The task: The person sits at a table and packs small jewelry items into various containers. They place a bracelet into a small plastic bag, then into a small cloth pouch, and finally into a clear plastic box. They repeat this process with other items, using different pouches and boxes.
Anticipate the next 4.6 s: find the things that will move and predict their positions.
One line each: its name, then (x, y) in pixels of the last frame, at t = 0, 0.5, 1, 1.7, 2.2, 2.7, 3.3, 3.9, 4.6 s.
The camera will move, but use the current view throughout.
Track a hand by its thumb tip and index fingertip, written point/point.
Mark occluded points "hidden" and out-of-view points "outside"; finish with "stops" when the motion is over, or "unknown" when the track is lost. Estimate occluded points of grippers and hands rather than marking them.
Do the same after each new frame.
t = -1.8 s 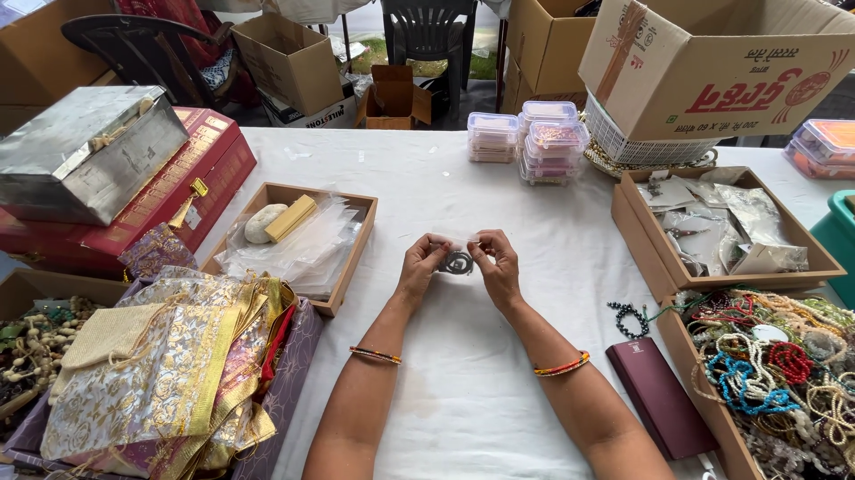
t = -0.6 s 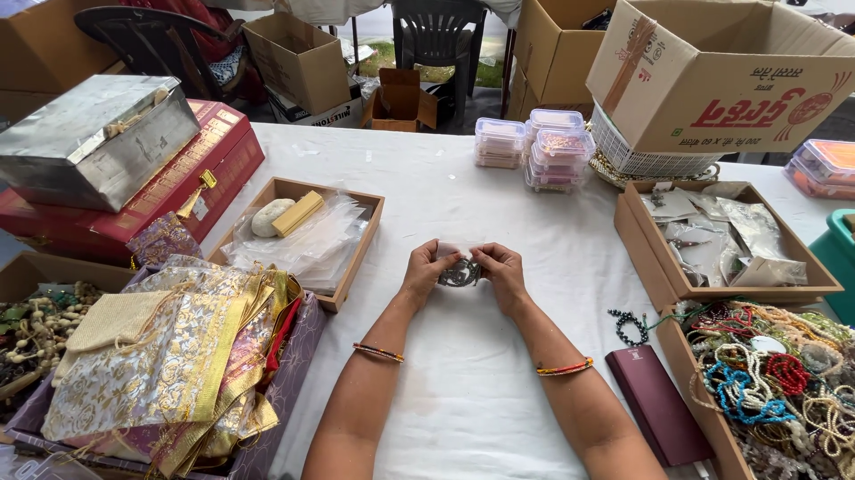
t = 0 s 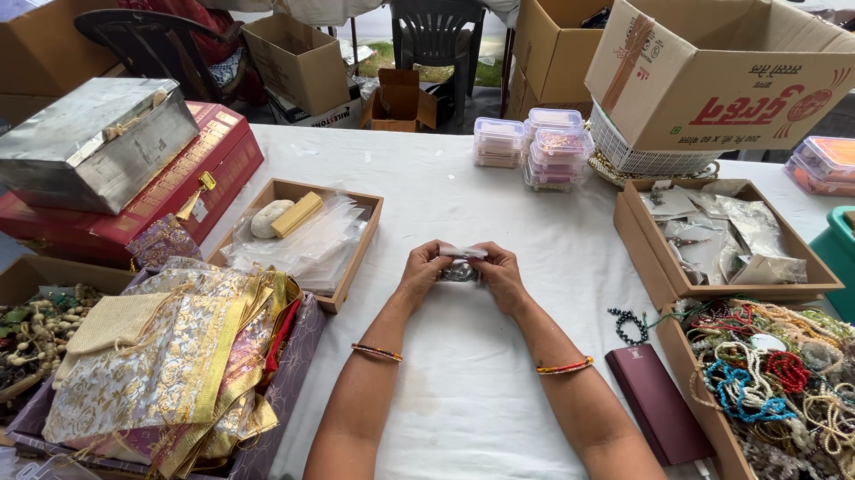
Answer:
small plastic bag with dark bead bracelet: (460, 264) (447, 260) (456, 266) (461, 264) (460, 266) (466, 263) (474, 255) (476, 274) (476, 264)
small beige cloth pouch: (118, 323) (118, 323) (118, 323) (118, 323) (126, 316) (431, 205) (434, 243) (449, 248) (453, 240)
left hand: (452, 257)/(456, 254) (432, 252)/(444, 251) (452, 252)/(451, 246) (204, 188)/(192, 186) (130, 311)/(113, 299) (426, 193)/(420, 185) (442, 255)/(450, 243) (455, 269)/(465, 256) (458, 265)/(472, 250)
right hand: (469, 259)/(467, 254) (456, 273)/(458, 253) (460, 262)/(461, 252) (469, 258)/(471, 257) (468, 261)/(471, 260) (474, 259)/(476, 258) (484, 250)/(486, 247) (481, 263)/(478, 264) (484, 250)/(489, 246)

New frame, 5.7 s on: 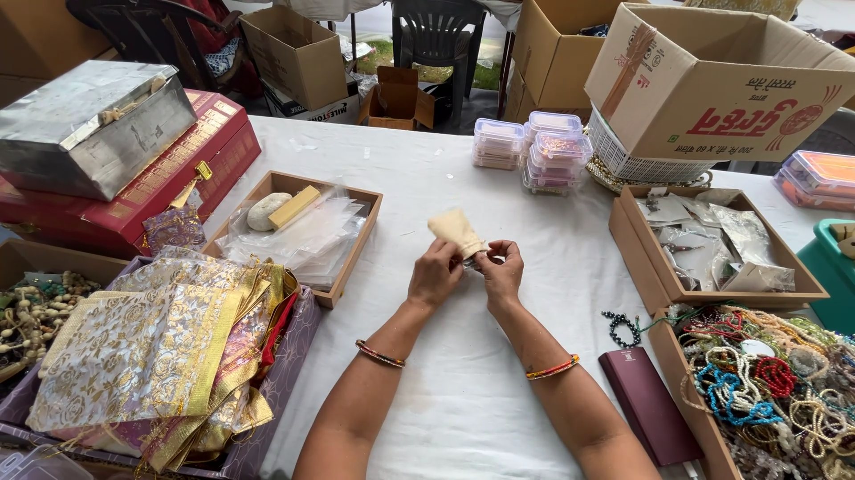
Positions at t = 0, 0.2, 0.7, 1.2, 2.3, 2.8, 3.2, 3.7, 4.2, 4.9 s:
small plastic bag with dark bead bracelet: (473, 261) (462, 258) (452, 261) hidden hidden hidden hidden hidden hidden hidden
small beige cloth pouch: (456, 232) (450, 241) (450, 242) (456, 248) (453, 248) (450, 256) (457, 250) (457, 258) stops
left hand: (459, 261)/(455, 253) (449, 257)/(447, 255) (439, 256)/(439, 254) (445, 262)/(444, 258) (453, 252)/(444, 238) (457, 256)/(446, 231) (455, 257)/(453, 243) (453, 249)/(455, 247) (455, 252)/(456, 246) (458, 254)/(456, 248)
right hand: (477, 252)/(489, 245) (466, 261)/(472, 250) (461, 263)/(461, 256) (467, 266)/(468, 261) (469, 247)/(470, 240) (464, 252)/(464, 245) (463, 246)/(484, 225) (466, 248)/(464, 247) (463, 258)/(458, 255) (456, 259)/(451, 253)

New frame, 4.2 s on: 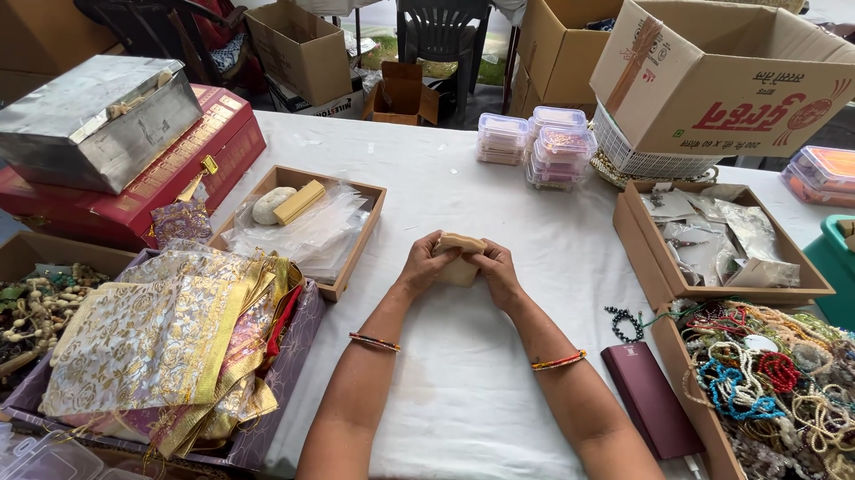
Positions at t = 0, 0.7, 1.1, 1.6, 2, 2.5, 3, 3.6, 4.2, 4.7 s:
left hand: (460, 248)/(462, 241) (463, 249)/(461, 243) (466, 254)/(465, 250) (459, 258)/(458, 243) (460, 255)/(457, 250) (459, 254)/(460, 251) (446, 261)/(456, 255) (463, 262)/(460, 247) (453, 257)/(457, 247) (457, 258)/(456, 228)
right hand: (468, 254)/(463, 250) (461, 254)/(456, 248) (461, 258)/(455, 249) (464, 251)/(458, 249) (468, 254)/(463, 249) (470, 258)/(468, 253) (476, 249)/(462, 253) (468, 258)/(476, 233) (479, 251)/(480, 240) (470, 247)/(467, 239)

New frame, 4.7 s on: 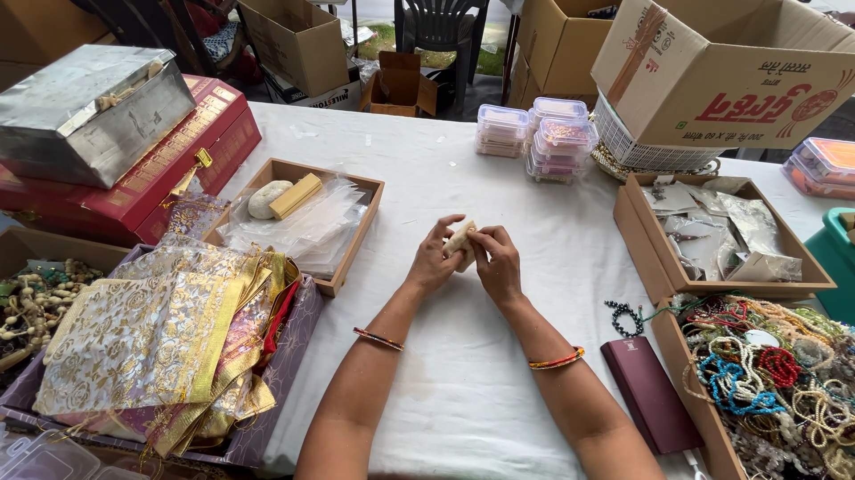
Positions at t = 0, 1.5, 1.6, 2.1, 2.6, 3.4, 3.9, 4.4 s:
left hand: (459, 252)/(458, 221) (449, 236)/(453, 230) (451, 236)/(455, 231) (454, 241)/(455, 235) (465, 248)/(462, 244) (469, 260)/(467, 237) (468, 253)/(470, 241) (459, 249)/(460, 239)
right hand: (472, 240)/(469, 232) (438, 273)/(446, 267) (437, 274)/(447, 269) (458, 244)/(463, 246) (466, 241)/(467, 239) (475, 242)/(480, 235) stops

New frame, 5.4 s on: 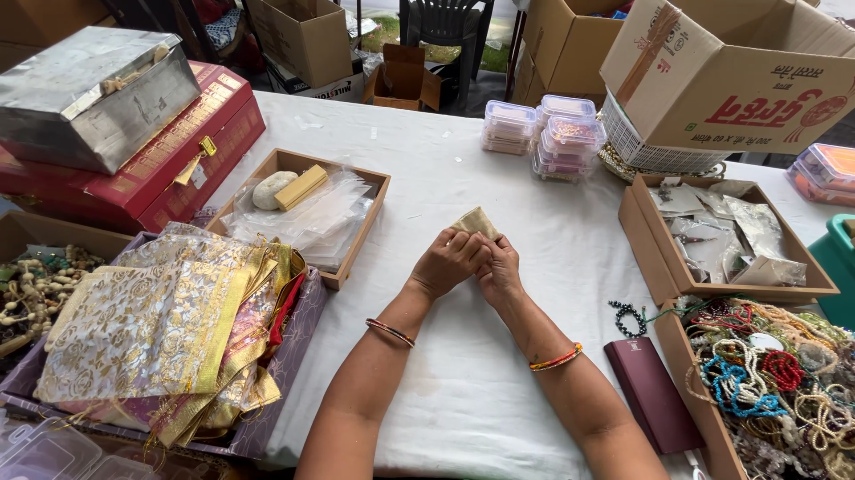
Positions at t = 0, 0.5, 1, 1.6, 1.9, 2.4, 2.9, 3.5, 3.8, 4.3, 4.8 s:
small beige cloth pouch: (476, 227) (474, 225) (467, 243) (461, 247) (466, 244) (494, 232) (497, 230) (454, 259) (452, 267) stops
clear plastic box with red sticker: hidden hidden outside outside outside (482, 240) (455, 240) (456, 249) (456, 263) stops
left hand: (482, 251)/(478, 246) (481, 250)/(481, 243) (66, 196)/(75, 190) outside outside (478, 193)/(486, 182) (444, 236)/(437, 220) (456, 289)/(444, 242) (452, 295)/(447, 238) (454, 296)/(443, 260) (457, 298)/(449, 253)
right hand: (482, 233)/(483, 232) (477, 240)/(481, 226) (474, 239)/(478, 232) (468, 243)/(473, 235) (472, 241)/(478, 233) (499, 228)/(512, 225) (498, 228)/(510, 229) (456, 255)/(455, 242) (453, 269)/(452, 247) (455, 267)/(455, 251) (457, 262)/(458, 255)

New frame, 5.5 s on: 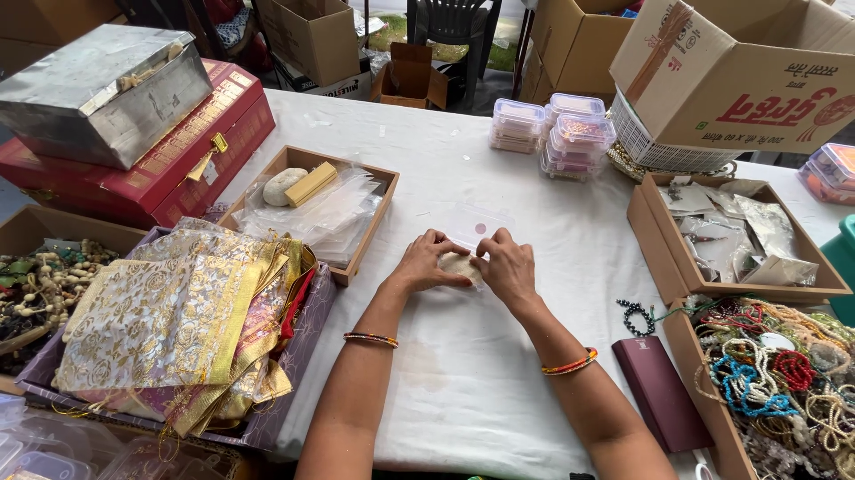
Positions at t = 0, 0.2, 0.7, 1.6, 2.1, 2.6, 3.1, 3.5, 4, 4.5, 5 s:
clear plastic box with red sticker: (466, 252) (467, 252) (465, 250) (463, 249) (468, 246) (467, 246) (505, 230) (514, 198) (506, 164) (510, 157) (511, 156)
left hand: (468, 289)/(466, 254) (470, 290)/(468, 256) (468, 277)/(441, 224) (456, 261)/(454, 236) (458, 254)/(461, 231) (458, 254)/(458, 239) (466, 254)/(455, 222) (461, 261)/(457, 248) stops
right hand: (472, 260)/(482, 253) (473, 267)/(479, 263) (466, 276)/(499, 207) (473, 266)/(479, 221) (477, 254)/(480, 236) (473, 258)/(485, 230) (520, 235)/(522, 221) (531, 213)/(530, 197) (518, 174)/(514, 167) (510, 173)/(518, 158) (496, 177)/(507, 155)

